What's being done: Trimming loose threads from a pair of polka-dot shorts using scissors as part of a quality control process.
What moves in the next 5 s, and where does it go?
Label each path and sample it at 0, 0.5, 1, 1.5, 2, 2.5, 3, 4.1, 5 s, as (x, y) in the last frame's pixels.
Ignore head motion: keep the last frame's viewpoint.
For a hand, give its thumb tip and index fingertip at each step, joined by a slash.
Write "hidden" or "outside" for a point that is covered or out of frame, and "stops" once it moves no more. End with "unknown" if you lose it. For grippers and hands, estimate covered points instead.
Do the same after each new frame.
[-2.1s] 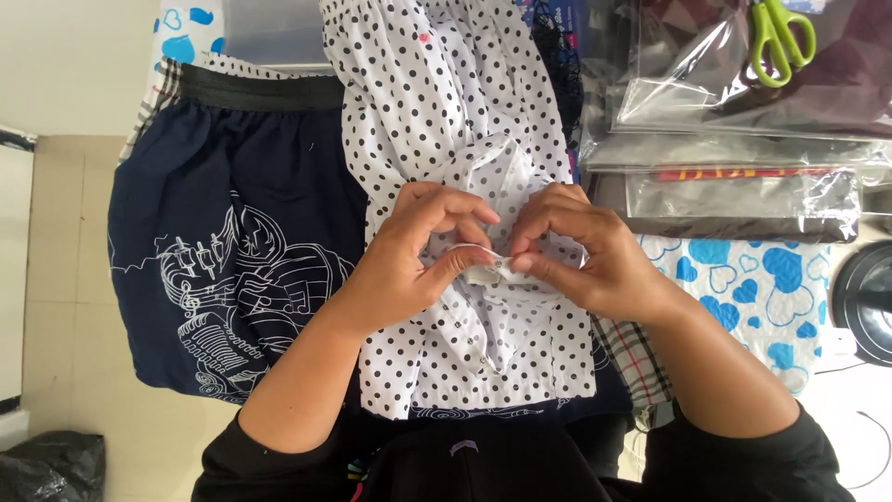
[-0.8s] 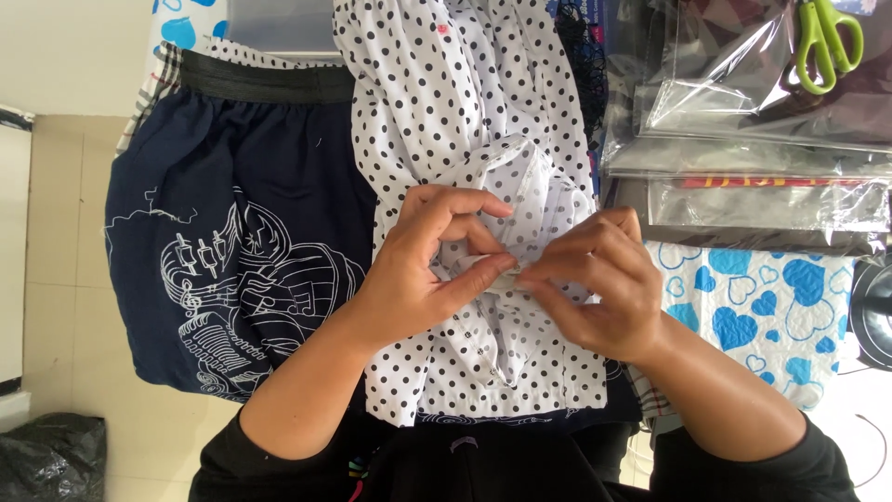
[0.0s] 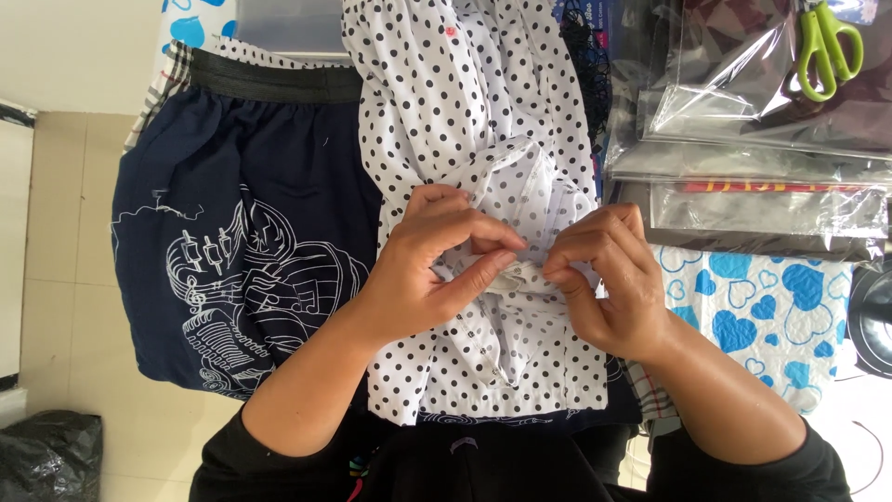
left hand: (515, 266)/(518, 257) (514, 265)/(518, 257) (515, 263)/(518, 256) (528, 294)/(529, 263) (520, 285)/(508, 267) (514, 287)/(502, 273) (517, 287)/(514, 257) (508, 258)/(503, 256) (509, 250)/(509, 261)
right hand: (563, 252)/(556, 272) (547, 262)/(542, 270) (555, 268)/(550, 261) (556, 257)/(554, 265) (530, 259)/(520, 266) (536, 258)/(525, 266) (524, 269)/(523, 260) (538, 247)/(552, 221) (623, 194)/(633, 179)

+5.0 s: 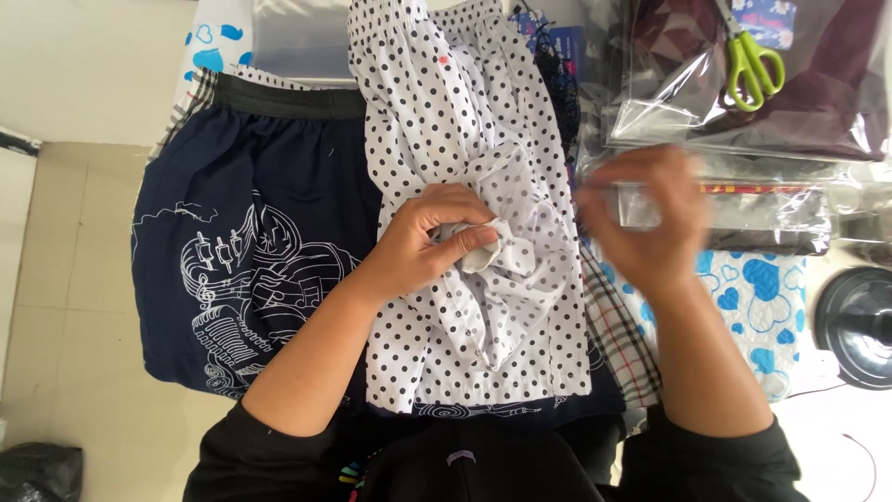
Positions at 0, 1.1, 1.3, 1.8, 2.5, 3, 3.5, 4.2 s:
green-handled scissors: (747, 56) (736, 63) (749, 70) (532, 212) (506, 225) (508, 226) (509, 226) (519, 224)
left hand: (498, 236)/(498, 247) (452, 213)/(465, 236) (432, 199)/(443, 222) (427, 197)/(437, 223) (438, 208)/(448, 235) (442, 210)/(451, 237) stops
right hand: (594, 189)/(602, 175) (741, 97)/(755, 75) (763, 92)/(764, 71) (542, 227)/(533, 199) (516, 240)/(513, 214) (517, 237)/(512, 214) (521, 231)/(511, 215) (524, 240)/(522, 216)

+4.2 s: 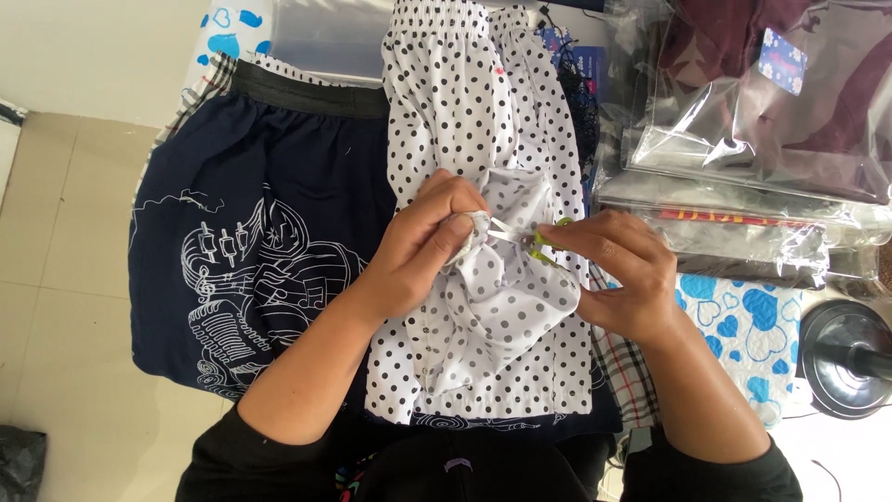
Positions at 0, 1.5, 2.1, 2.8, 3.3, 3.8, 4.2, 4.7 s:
white polka-dot shorts: (486, 216) (483, 215) (482, 216) (473, 228) (473, 234) (478, 279) (477, 305) (484, 282)
green-handled scissors: (538, 241) (537, 238) (673, 190) (765, 92) (762, 100) stops
left hand: (467, 218)/(476, 247) (479, 228)/(482, 253) (491, 245)/(512, 246) (471, 213)/(481, 219) (461, 309)/(431, 259) (453, 370)/(457, 352) (478, 372)/(475, 333) (512, 300)/(535, 249)
right hand: (542, 259)/(543, 234) (542, 256)/(540, 231) (672, 177)/(697, 176) (783, 118)/(789, 91) (515, 278)/(518, 268) (605, 342)/(597, 346) (549, 396)/(562, 401) (633, 368)/(629, 367)

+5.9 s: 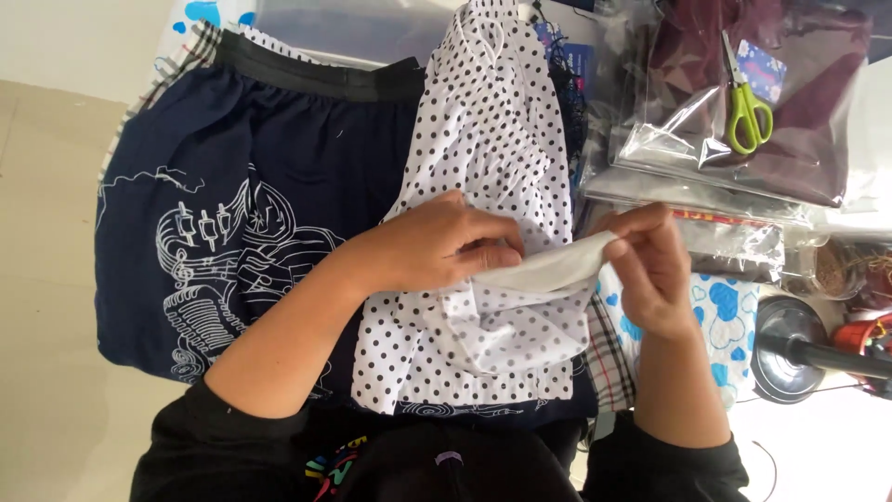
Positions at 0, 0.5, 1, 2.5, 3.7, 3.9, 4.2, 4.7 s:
left hand: (521, 260)/(521, 264) (529, 287)/(538, 245) (531, 288)/(521, 281) (497, 216)/(484, 256) (509, 241)/(506, 257) (512, 230)/(498, 256) (503, 256)/(499, 249) (492, 237)/(486, 252)
right hand: (617, 245)/(607, 240) (602, 248)/(596, 249) (598, 256)/(595, 249) (630, 235)/(617, 245) (666, 285)/(663, 282) (662, 273)/(660, 272) (671, 281)/(666, 272) (583, 410)/(592, 403)

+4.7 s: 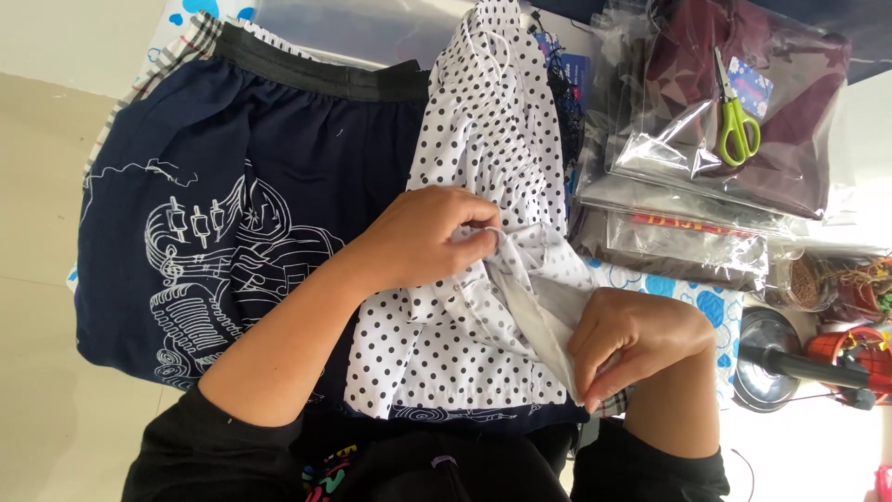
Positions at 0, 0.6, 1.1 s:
left hand: (490, 240)/(483, 256) (492, 201)/(463, 240) (515, 213)/(484, 250)
right hand: (578, 413)/(588, 406) (581, 411)/(584, 397) (516, 310)/(537, 316)

